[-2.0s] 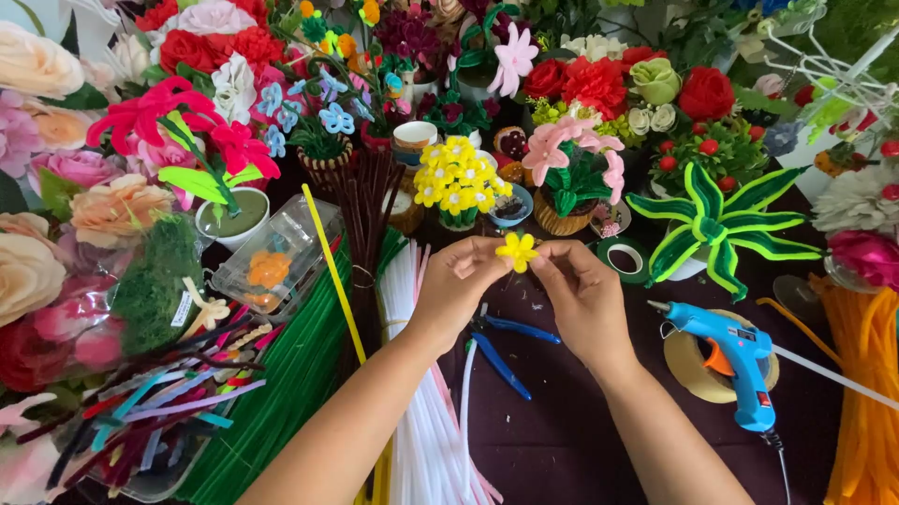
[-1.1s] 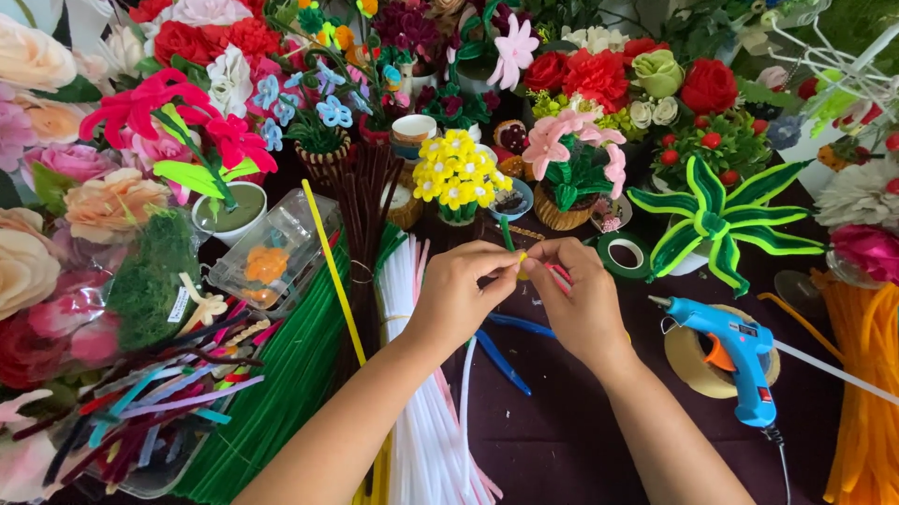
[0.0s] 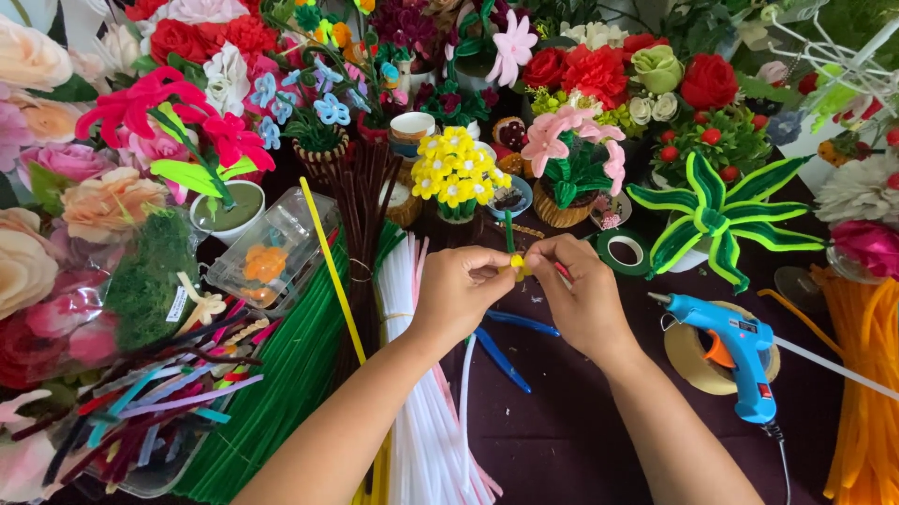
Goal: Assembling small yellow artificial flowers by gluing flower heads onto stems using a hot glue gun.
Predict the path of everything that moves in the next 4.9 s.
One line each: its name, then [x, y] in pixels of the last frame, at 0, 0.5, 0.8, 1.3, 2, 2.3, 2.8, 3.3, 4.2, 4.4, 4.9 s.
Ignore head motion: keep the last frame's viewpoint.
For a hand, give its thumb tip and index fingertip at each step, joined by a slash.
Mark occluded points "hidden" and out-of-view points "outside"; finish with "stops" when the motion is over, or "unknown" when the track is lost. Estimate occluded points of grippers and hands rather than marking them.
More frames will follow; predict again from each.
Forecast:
small yellow pipe-cleaner flower with green stem: [517, 262] [516, 252] [519, 248] [515, 246] [517, 253] [518, 254] [517, 265] [514, 277] [520, 305] [522, 300] [532, 310]
left hand: [523, 269]/[516, 256] [512, 261]/[514, 246] [501, 251]/[509, 239] [506, 247]/[506, 231] [521, 262]/[514, 256] [518, 262]/[513, 267] [525, 275]/[518, 265] [519, 297]/[514, 298] [531, 333]/[535, 317] [529, 325]/[535, 315] [535, 334]/[545, 316]
right hand: [531, 255]/[526, 266] [535, 251]/[524, 259] [537, 247]/[529, 255] [518, 261]/[514, 254] [513, 269]/[497, 249] [513, 270]/[497, 254] [517, 278]/[493, 268] [516, 293]/[491, 293] [523, 320]/[509, 331] [526, 319]/[507, 328] [542, 320]/[528, 332]

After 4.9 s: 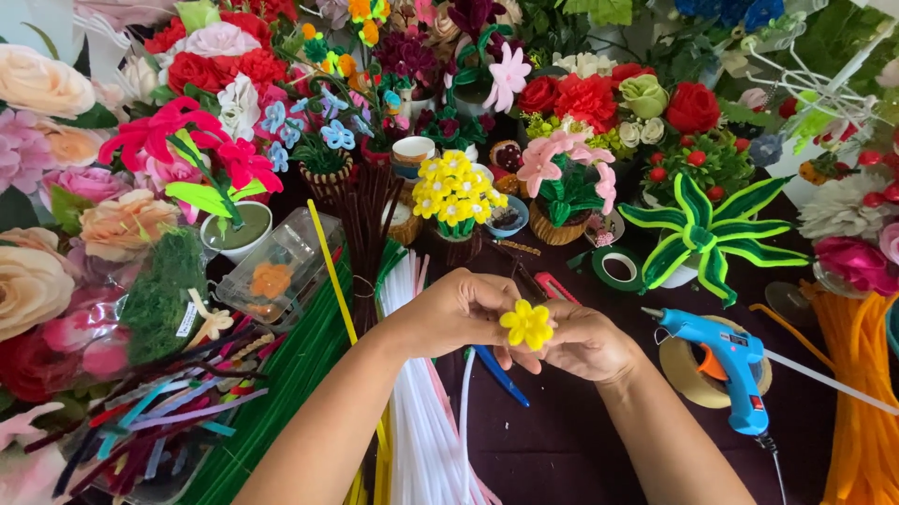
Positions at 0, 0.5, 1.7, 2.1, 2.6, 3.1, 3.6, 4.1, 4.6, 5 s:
small yellow pipe-cleaner flower with green stem: [527, 324] [526, 317] [511, 283] [515, 285] [514, 288] [516, 293] [500, 278] [475, 267] [464, 281] [464, 281]
single white pipe cleaner: [465, 400] [465, 400] [465, 400] [465, 400] [465, 400] [465, 400] [465, 400] [462, 404] [475, 358] [443, 331]
left hand: [529, 346]/[539, 330] [531, 339]/[533, 323] [511, 285]/[506, 285] [503, 291]/[496, 287] [497, 289]/[497, 290] [504, 301]/[504, 297] [498, 289]/[496, 288] [474, 279]/[475, 278] [480, 246]/[486, 256] [494, 268]/[489, 258]
right hand: [537, 335]/[523, 346] [532, 331]/[513, 340] [522, 288]/[496, 276] [484, 314]/[506, 251] [502, 299]/[500, 282] [491, 326]/[491, 260] [498, 304]/[507, 259] [470, 369]/[466, 371] [499, 308]/[492, 309] [554, 268]/[538, 280]

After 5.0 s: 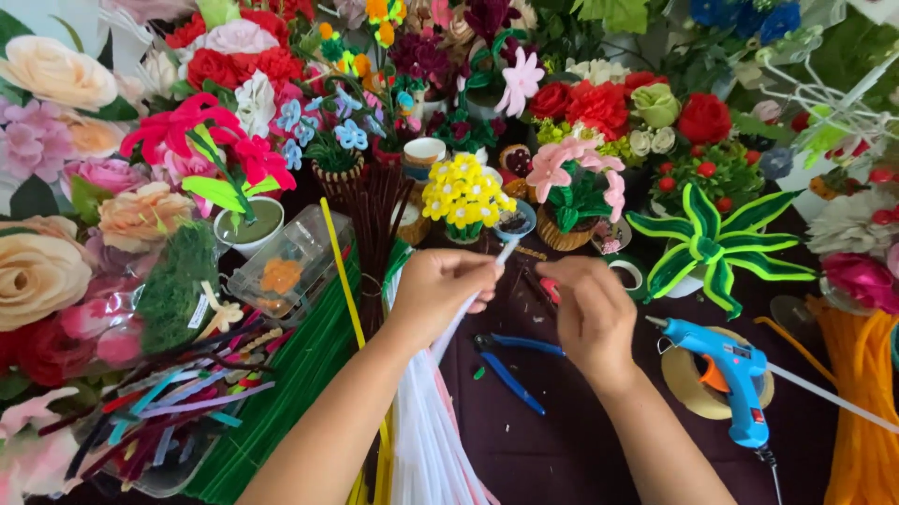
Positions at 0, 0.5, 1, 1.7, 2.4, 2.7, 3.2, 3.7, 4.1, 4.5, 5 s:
single white pipe cleaner: [449, 330] [497, 303] [499, 296] [500, 293] [505, 295] [496, 287] [502, 294] [496, 290] [502, 293] [493, 287] [501, 293]
left hand: [501, 270]/[497, 260] [496, 308]/[499, 293] [490, 306]/[495, 296] [490, 302]/[492, 295] [501, 302]/[502, 301] [491, 295]/[493, 291] [495, 299]/[497, 300] [488, 297]/[490, 292] [494, 298]/[497, 295] [487, 295]/[489, 291] [498, 297]/[501, 295]
right hand: [561, 272]/[544, 283] [530, 281]/[519, 286] [515, 288]/[511, 290] [529, 273]/[530, 270] [518, 286]/[514, 281] [536, 271]/[533, 268] [521, 281]/[523, 288] [527, 275]/[535, 287] [520, 286]/[518, 291] [524, 278]/[524, 282] [519, 285]/[512, 286]

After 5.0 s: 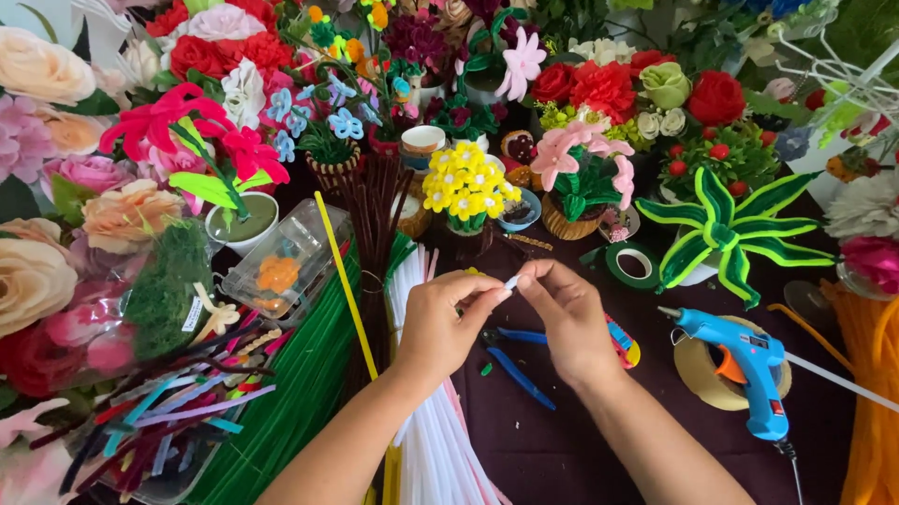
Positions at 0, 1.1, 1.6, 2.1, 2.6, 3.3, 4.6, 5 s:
single white pipe cleaner: [507, 286] [503, 282] [507, 283] [508, 284] [470, 256] [489, 263] [485, 273] [516, 356]
blue-handled wire cutters: [517, 356] [517, 356] [517, 356] [517, 356] [517, 356] [520, 305] [511, 303] [521, 314]
left hand: [504, 291]/[507, 288] [492, 289]/[495, 285] [500, 291]/[507, 287] [499, 295]/[508, 286] [467, 267]/[470, 254] [486, 273]/[484, 259] [479, 280]/[486, 271] [487, 271]/[486, 248]
right hand: [525, 277]/[518, 278] [518, 274]/[517, 270] [518, 278]/[505, 284] [518, 277]/[513, 282] [505, 386]/[514, 316] [507, 311]/[502, 281] [494, 306]/[506, 291] [508, 312]/[517, 286]

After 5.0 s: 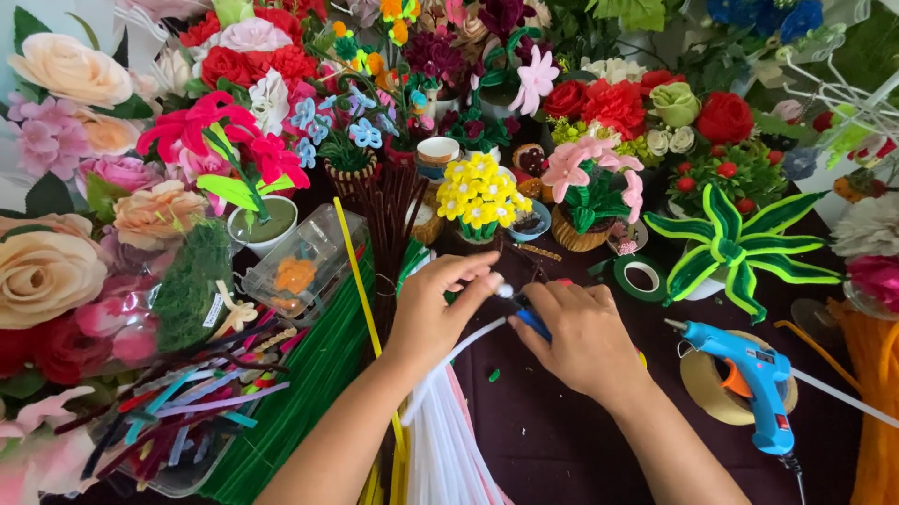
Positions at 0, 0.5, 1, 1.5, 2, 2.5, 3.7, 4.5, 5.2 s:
small yellow pipe-cleaner flower with green stem: [487, 281] [487, 281] [487, 281] [487, 281] [487, 281] [487, 281] [502, 255] [511, 261] [526, 271]
blue-handled wire cutters: [531, 321] [496, 359] [511, 366] stops
small white pipe-cleaner coil: [504, 290] [479, 272] [507, 288] [513, 304] [514, 307] [514, 297] hidden [530, 329] [530, 329]
left hand: [500, 278]/[499, 256] [476, 266]/[482, 266] [503, 287]/[506, 284] [514, 296]/[519, 297] [517, 301]/[520, 308] [518, 294]/[518, 301] [510, 264]/[500, 264] [515, 277]/[522, 276] [527, 289]/[530, 286]
right hand: [518, 319]/[527, 294] [486, 372]/[502, 332] [513, 301]/[534, 310] [521, 300]/[521, 300] [521, 304]/[527, 309] [519, 303]/[522, 295] [514, 295]/[510, 293] [524, 282]/[508, 291] [529, 284]/[519, 294]

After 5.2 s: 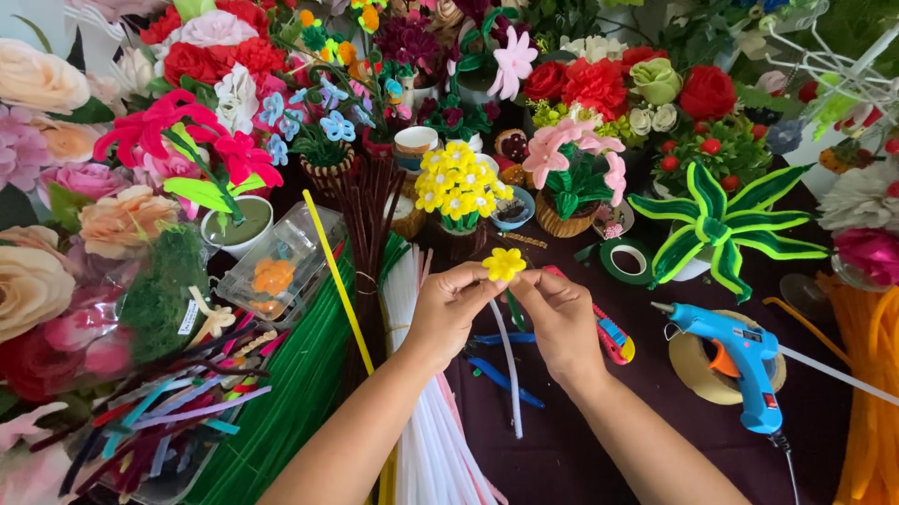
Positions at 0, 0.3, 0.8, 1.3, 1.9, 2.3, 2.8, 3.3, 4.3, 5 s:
small yellow pipe-cleaner flower with green stem: [503, 264] [502, 261] [478, 251] [471, 247] [480, 255] [482, 259] [460, 251] [470, 258] stops
blue hot glue gun: [742, 345] [742, 345] [742, 345] [742, 345] [742, 346] [786, 365] [555, 296] [533, 314] [537, 312] [541, 311]
left hand: [507, 281]/[510, 277] [506, 276]/[507, 267] [490, 265]/[499, 260] [479, 260]/[490, 251] [481, 272]/[480, 256] [483, 273]/[481, 264] [443, 258]/[455, 244] [457, 265]/[463, 241] stops
right hand: [509, 275]/[500, 286] [505, 282]/[494, 283] [478, 302]/[477, 297] [792, 390]/[810, 414] [759, 377]/[741, 380] [778, 415]/[751, 388] [551, 326]/[562, 268] [533, 339]/[543, 294] [536, 339]/[544, 295] [540, 340]/[553, 292]

